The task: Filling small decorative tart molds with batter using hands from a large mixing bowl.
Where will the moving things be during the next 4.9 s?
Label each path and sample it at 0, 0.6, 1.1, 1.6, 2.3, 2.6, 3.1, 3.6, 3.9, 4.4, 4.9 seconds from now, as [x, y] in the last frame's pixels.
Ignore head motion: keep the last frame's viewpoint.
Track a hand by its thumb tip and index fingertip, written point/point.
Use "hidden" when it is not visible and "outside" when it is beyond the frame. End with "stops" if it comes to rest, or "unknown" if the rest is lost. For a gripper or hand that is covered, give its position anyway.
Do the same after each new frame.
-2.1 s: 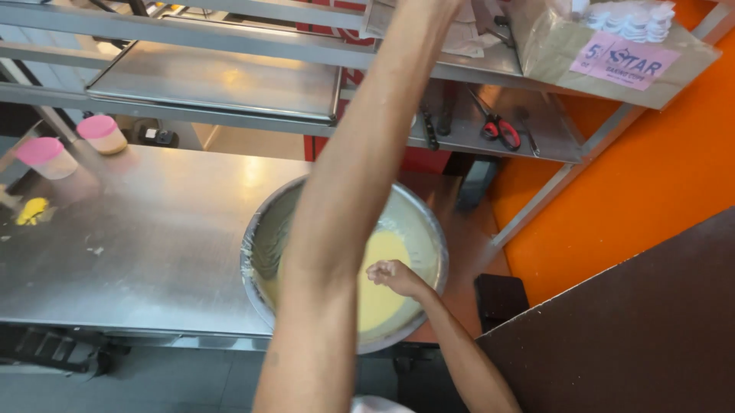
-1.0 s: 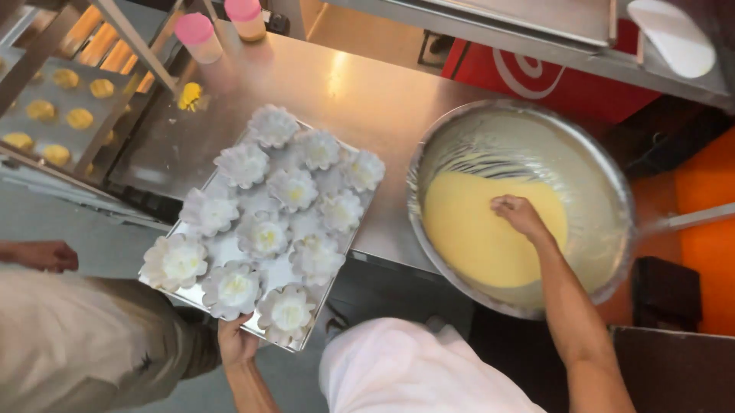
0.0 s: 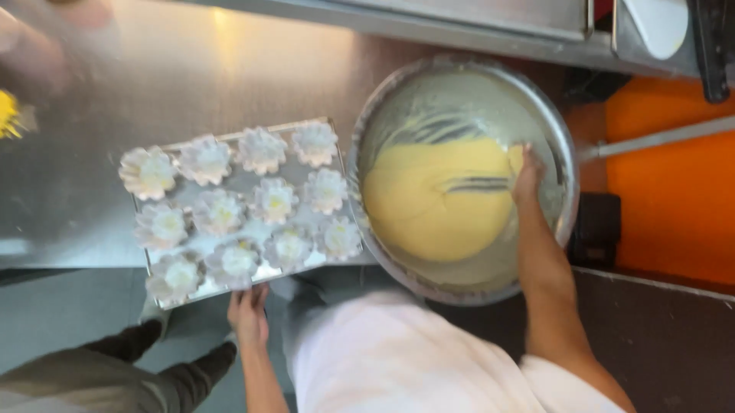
metal tray of fluted tart molds: [242, 211] [233, 211] [234, 205] [237, 201] [231, 206] [229, 200] [231, 202] [233, 202] [232, 202] [223, 204] [230, 204]
left hand: [246, 287]/[243, 281] [242, 278]/[234, 274] [247, 274]/[240, 275] [249, 274]/[241, 278] [230, 281]/[221, 281] [232, 279]/[226, 283] [235, 276]/[230, 280] [234, 276]/[228, 277] [232, 280]/[228, 281] [219, 285]/[214, 288] [334, 294]/[331, 278]
right hand: [517, 151]/[517, 150] [480, 200]/[491, 202] [507, 136]/[502, 137] [411, 126]/[407, 128] [430, 182]/[428, 187] [397, 168]/[407, 173] [391, 134]/[388, 138] [398, 136]/[394, 141] [364, 196]/[364, 192] [365, 228]/[364, 236] [408, 158]/[417, 161]

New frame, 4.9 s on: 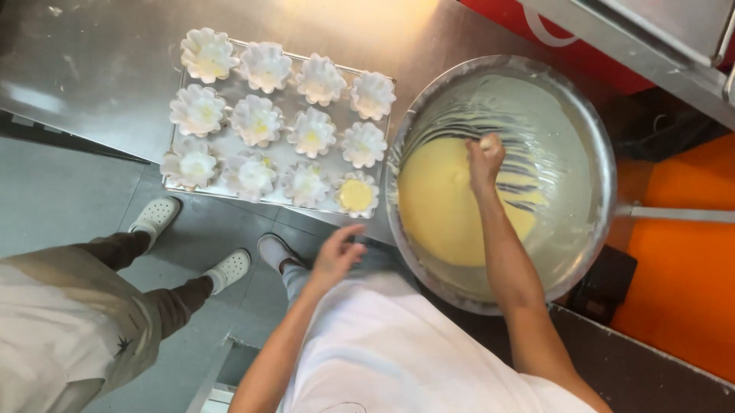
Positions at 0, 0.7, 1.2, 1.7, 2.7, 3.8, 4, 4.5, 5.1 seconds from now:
left hand: [355, 243]/[356, 228] [374, 257]/[388, 228] [386, 257]/[392, 226] [396, 240]/[416, 217] [390, 239]/[398, 205] [376, 248]/[386, 217] [386, 230]/[397, 195] [387, 228]/[404, 196] [362, 238]/[378, 211]
right hand: [467, 142]/[475, 147] [408, 165]/[397, 188] [463, 158]/[464, 175] [421, 147]/[418, 155] [472, 130]/[479, 142] [436, 104]/[427, 130] [491, 139]/[493, 151] [427, 138]/[424, 143] [442, 38]/[435, 55]

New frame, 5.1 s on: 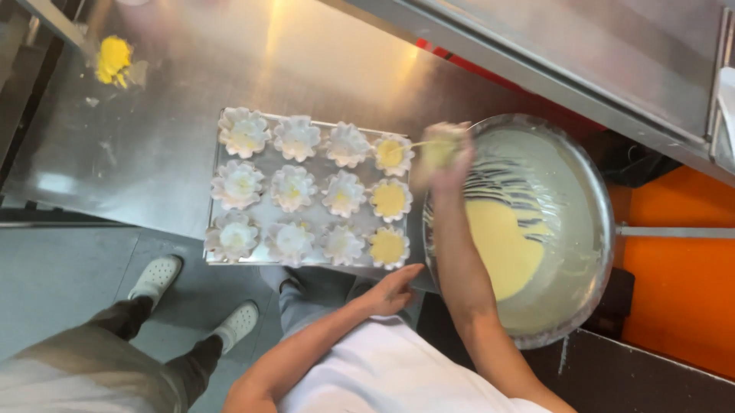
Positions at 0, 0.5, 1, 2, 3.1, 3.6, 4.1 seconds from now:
metal tray of fluted tart molds: [314, 190] [314, 190] [314, 190] [314, 190] [314, 190] [313, 196] [321, 205]
left hand: [407, 295]/[420, 268] [443, 283]/[452, 250] [402, 292]/[416, 264] [291, 379]/[291, 377] [249, 309]/[249, 301] [282, 271]/[261, 266] [294, 273]/[283, 260]
right hand: [480, 125]/[477, 139] [472, 191]/[469, 197] [460, 128]/[453, 151] [438, 106]/[444, 108] [478, 158]/[474, 176] [430, 229]/[447, 251] [487, 246]/[481, 267]

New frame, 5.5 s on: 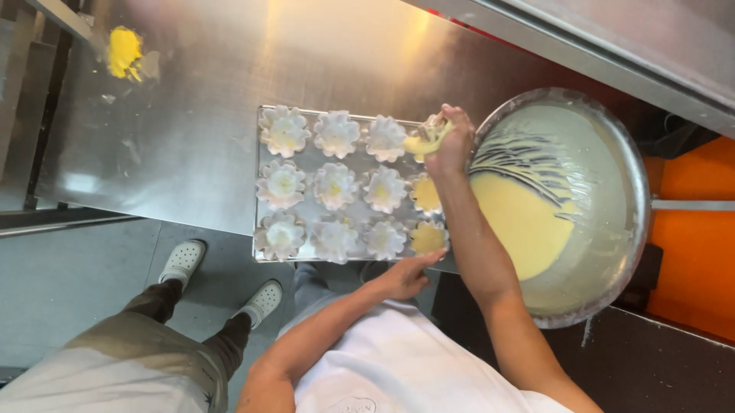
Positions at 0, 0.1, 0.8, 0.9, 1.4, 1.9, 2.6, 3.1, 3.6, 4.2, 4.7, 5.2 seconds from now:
left hand: [428, 278]/[442, 251] [421, 281]/[436, 252] [466, 260]/[478, 240] [466, 260]/[477, 240] [427, 276]/[439, 248] [467, 267]/[477, 243] [442, 286]/[452, 254] [468, 287]/[475, 256] [477, 285]/[483, 255] [444, 292]/[450, 261] [495, 292]/[495, 274] [453, 308]/[456, 274]
right hand: [445, 104]/[445, 120] [481, 89]/[479, 105] [477, 171]/[473, 176] [471, 173]/[470, 172] [473, 89]/[473, 106] [551, 165]/[543, 170] [459, 164]/[455, 177] [519, 179]/[527, 194] [487, 185]/[488, 189] [490, 163]/[484, 170] [480, 188]/[474, 191] [453, 219]/[456, 231]

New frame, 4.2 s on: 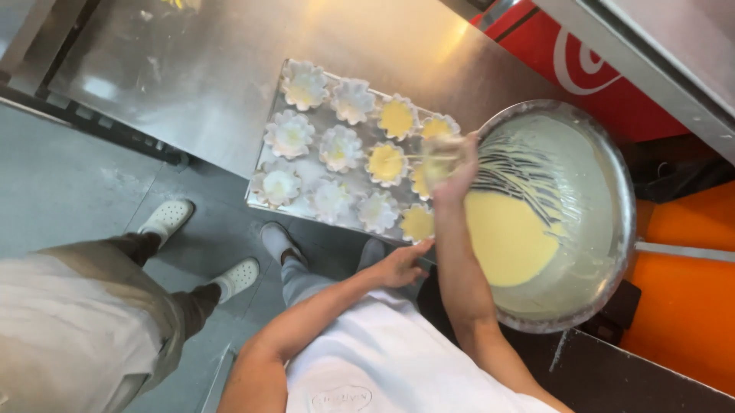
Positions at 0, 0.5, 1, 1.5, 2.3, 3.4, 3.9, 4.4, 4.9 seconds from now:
left hand: [420, 270]/[432, 239] [470, 277]/[473, 259] [425, 293]/[435, 259] [457, 286]/[462, 251] [390, 193]/[390, 193] [444, 287]/[454, 259] [431, 308]/[444, 282] [475, 282]/[487, 252] [449, 287]/[458, 256]
right hand: [488, 139]/[481, 143] [473, 188]/[467, 190] [444, 186]/[444, 198] [521, 191]/[531, 207] [518, 197]/[517, 205] [478, 194]/[473, 209] [476, 188]/[469, 206] [511, 180]/[511, 181] [484, 189]/[469, 199]

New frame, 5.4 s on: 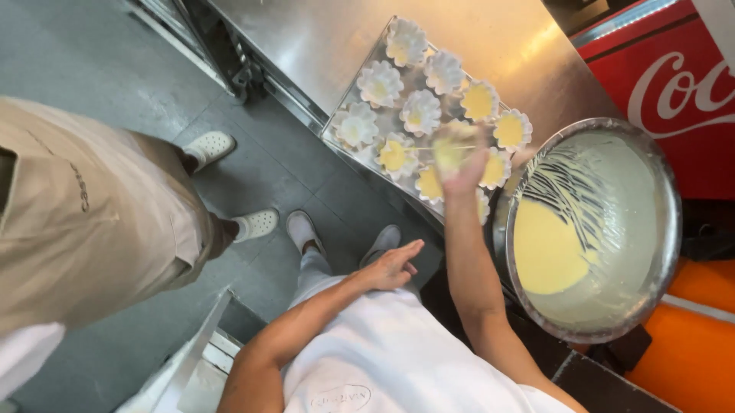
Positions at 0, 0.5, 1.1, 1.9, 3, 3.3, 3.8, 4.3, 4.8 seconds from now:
left hand: [403, 273]/[419, 241] [413, 281]/[433, 252] [491, 270]/[511, 237] [513, 273]/[535, 249] [537, 261]/[541, 243] [497, 263]/[518, 236] [409, 268]/[425, 238] [494, 257]/[509, 221] [502, 259]/[525, 227]
right hand: [490, 120]/[484, 138] [479, 158]/[490, 169] [600, 250]/[598, 258] [560, 207]/[546, 212] [530, 167]/[523, 170] [586, 173]/[567, 184] [517, 127]/[502, 139] [555, 175]/[557, 182] [577, 173]/[565, 180]

